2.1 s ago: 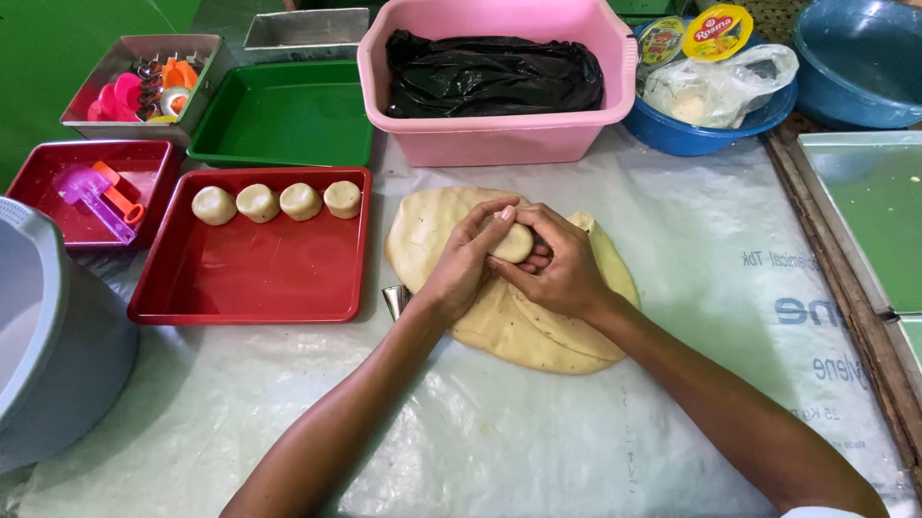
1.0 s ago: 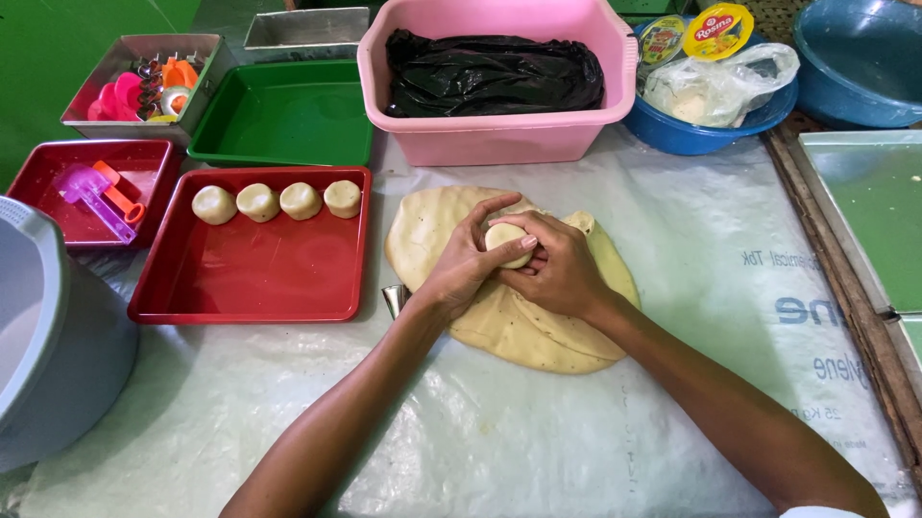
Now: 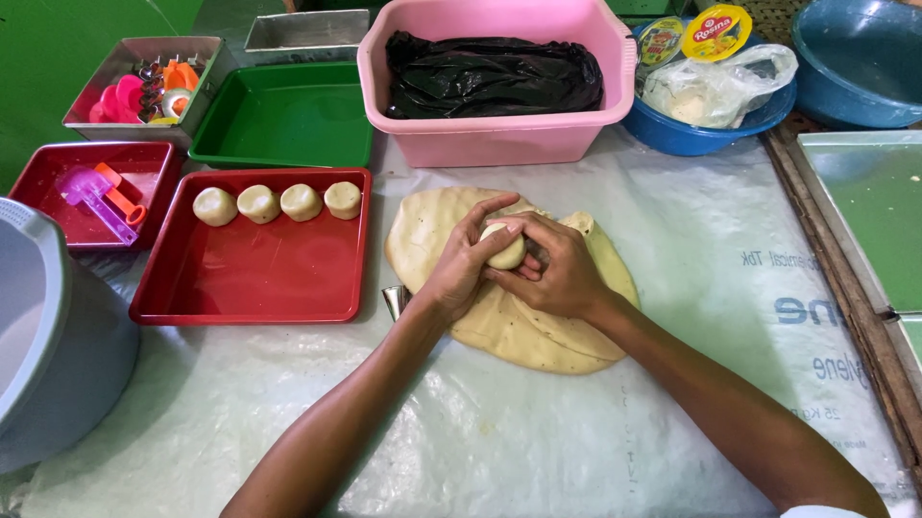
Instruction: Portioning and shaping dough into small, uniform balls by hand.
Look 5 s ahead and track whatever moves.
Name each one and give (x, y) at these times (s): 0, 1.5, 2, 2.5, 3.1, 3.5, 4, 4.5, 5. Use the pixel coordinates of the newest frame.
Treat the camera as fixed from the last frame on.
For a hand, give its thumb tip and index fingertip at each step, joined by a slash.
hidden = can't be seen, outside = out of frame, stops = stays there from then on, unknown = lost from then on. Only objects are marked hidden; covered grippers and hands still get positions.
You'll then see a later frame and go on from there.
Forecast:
smooth round dough ball: (503, 246) (511, 252) (523, 247) (525, 253) (520, 258) (527, 254) (513, 243) (503, 235) (497, 238)
left hand: (514, 227)/(514, 197) (525, 237)/(517, 197) (538, 256)/(515, 193) (529, 244)/(507, 190) (522, 237)/(506, 193) (530, 245)/(509, 193) (519, 229)/(518, 195) (542, 249)/(524, 204) (548, 249)/(527, 230)
right hand: (488, 269)/(489, 221) (486, 276)/(491, 234) (502, 248)/(510, 231) (501, 261)/(502, 243) (484, 275)/(495, 242) (495, 264)/(502, 244) (493, 268)/(502, 225) (502, 250)/(504, 208) (504, 252)/(496, 222)

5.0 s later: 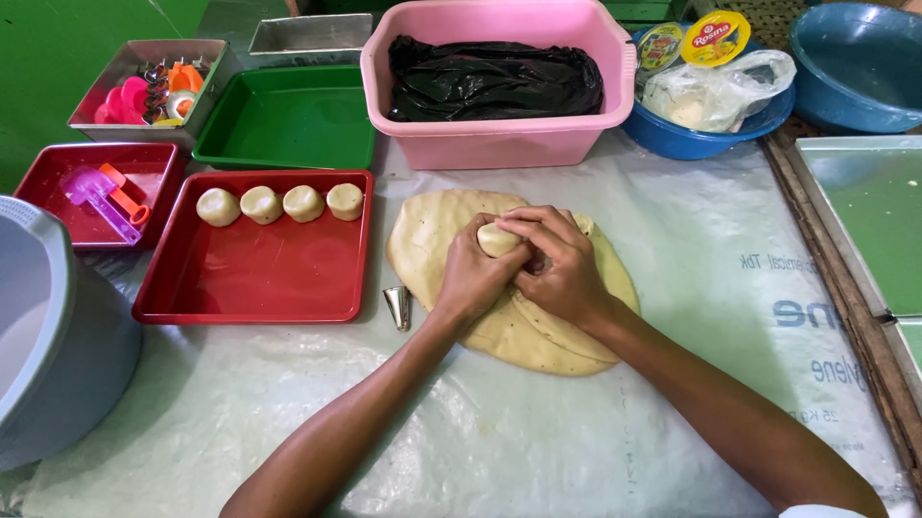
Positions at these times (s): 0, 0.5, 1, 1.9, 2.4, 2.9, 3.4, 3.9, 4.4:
left hand: (549, 250)/(528, 232) (547, 252)/(532, 242) (552, 253)/(535, 242) (546, 254)/(533, 241) (549, 257)/(528, 247) (535, 246)/(521, 231) (502, 227)/(504, 205) (529, 239)/(509, 201) (532, 241)/(513, 205)
right hand: (505, 253)/(497, 223) (503, 250)/(495, 224) (501, 253)/(492, 219) (496, 254)/(486, 226) (492, 258)/(485, 229) (485, 266)/(493, 210) (484, 265)/(492, 223) (498, 263)/(489, 217) (495, 257)/(493, 227)

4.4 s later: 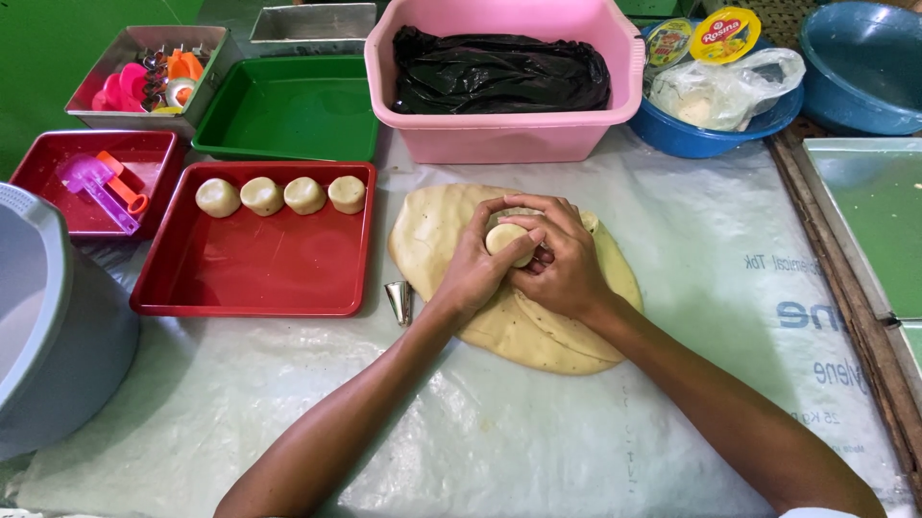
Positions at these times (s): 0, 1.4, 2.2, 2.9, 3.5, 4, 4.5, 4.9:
smooth round dough ball: (510, 243) (527, 247) (531, 253) (522, 246) (528, 247) (533, 255) (535, 251) (565, 229)
left hand: (538, 238)/(518, 201) (539, 246)/(515, 187) (541, 240)/(536, 212) (522, 222)/(515, 195) (543, 248)/(521, 192) (542, 243)/(525, 194) (549, 258)/(525, 198) (588, 228)/(544, 168)
right hand: (499, 253)/(499, 222) (509, 267)/(501, 219) (501, 263)/(501, 237) (496, 265)/(494, 220) (507, 255)/(502, 230) (498, 264)/(507, 236) (508, 248)/(513, 235) (566, 240)/(563, 189)

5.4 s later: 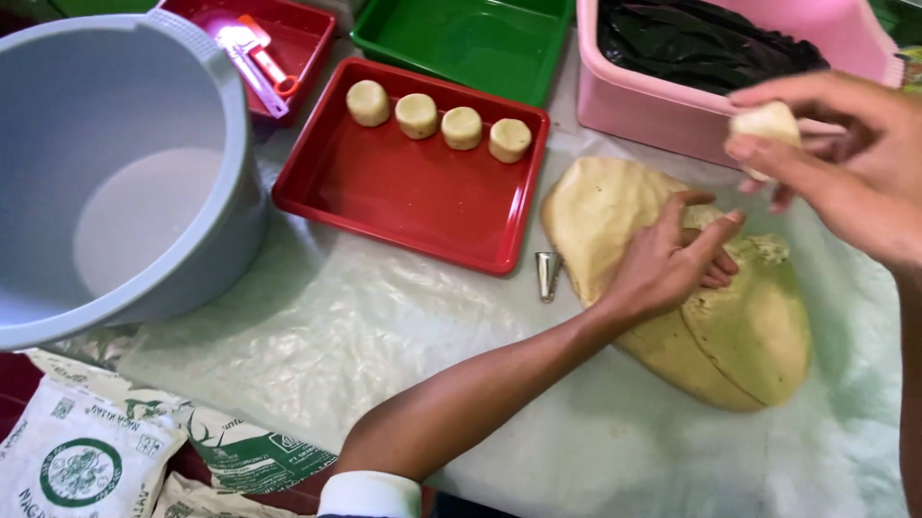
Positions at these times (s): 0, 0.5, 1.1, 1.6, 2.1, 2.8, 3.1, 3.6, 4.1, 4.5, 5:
smooth round dough ball: (765, 138) (442, 138) (419, 129) (251, 227) stops
small rough lump of dough: hidden hidden hidden hidden hidden hidden hidden (616, 226) (630, 219) (702, 200) (569, 218)
left hand: (734, 218)/(708, 196) (786, 260)/(763, 230) (794, 257)/(781, 263) (703, 235)/(709, 279) (567, 228)/(574, 268) (562, 231)/(567, 261) (579, 255)/(571, 264) (603, 288)/(603, 271) (615, 306)/(614, 276) (615, 306)/(610, 279) (564, 225)/(537, 194)
right hand: (743, 153)/(740, 98) (445, 163)/(437, 131) (411, 154)/(422, 118) (604, 101)/(591, 94) (600, 238)/(611, 239) (585, 199)/(605, 234) (584, 195)/(610, 234) (593, 191)/(621, 234) (638, 174)/(631, 219) (737, 134)/(713, 179) (590, 230)/(575, 195)

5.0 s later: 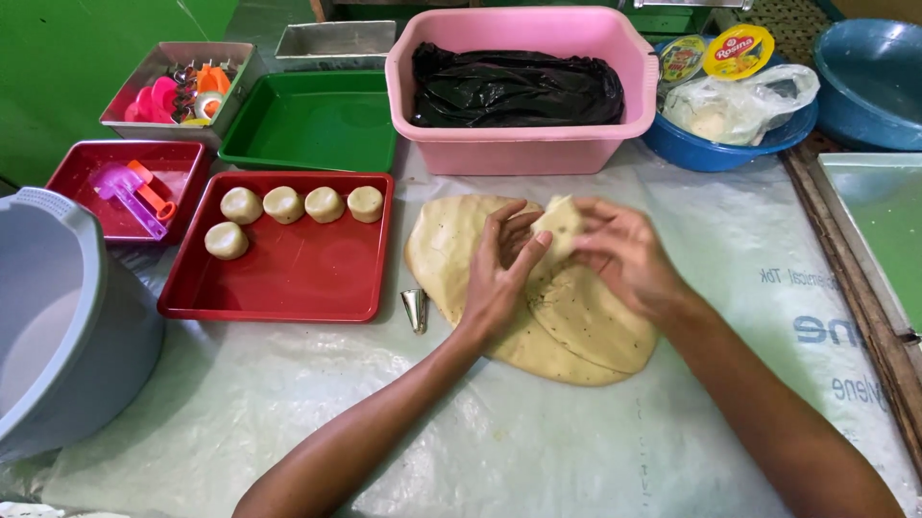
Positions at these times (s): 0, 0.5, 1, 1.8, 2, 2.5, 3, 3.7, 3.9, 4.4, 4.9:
small rough lump of dough: (558, 229) (522, 247) (508, 245) (512, 258) (512, 257) (513, 258) (517, 260) hidden hidden hidden (529, 273)
left hand: (550, 235)/(525, 205) (552, 243)/(554, 210) (526, 246)/(537, 229) (545, 228)/(537, 285) (547, 229)/(543, 285) (543, 229)/(536, 289) (544, 232)/(542, 283) (540, 225)/(558, 211) (507, 217)/(535, 211) (514, 223)/(539, 220) (524, 217)/(543, 206)
right hand: (580, 240)/(565, 205) (528, 276)/(526, 240) (559, 242)/(549, 246) (572, 238)/(552, 256) (572, 238)/(552, 256) (571, 237)/(554, 253) (571, 241)/(555, 250) (574, 245)/(563, 250) (595, 224)/(589, 269) (591, 220)/(594, 284) (532, 268)/(526, 237)

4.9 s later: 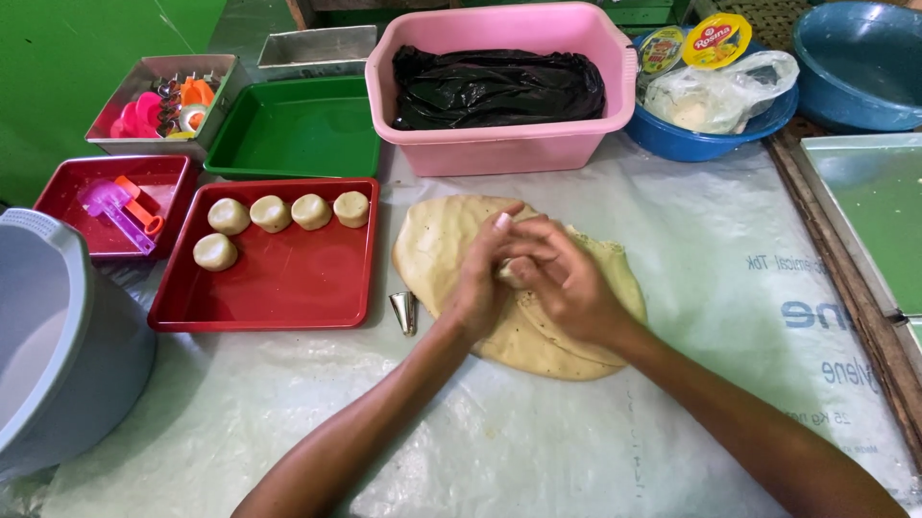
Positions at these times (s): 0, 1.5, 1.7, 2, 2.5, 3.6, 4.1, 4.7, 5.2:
small rough lump of dough: (511, 270) (516, 260) (518, 263) (520, 263) (511, 256) (503, 249) (495, 255) (505, 251) (500, 246)
left hand: (502, 214)/(523, 202) (555, 268)/(549, 245) (558, 270)/(553, 250) (558, 271)/(552, 254) (543, 254)/(542, 243) (530, 237)/(519, 216) (540, 242)/(510, 229) (570, 261)/(519, 204) (518, 250)/(519, 208)
right hand: (513, 266)/(506, 234) (552, 237)/(545, 222) (552, 237)/(544, 224) (553, 226)/(547, 223) (570, 204)/(566, 198) (541, 238)/(540, 241) (548, 232)/(544, 241) stops

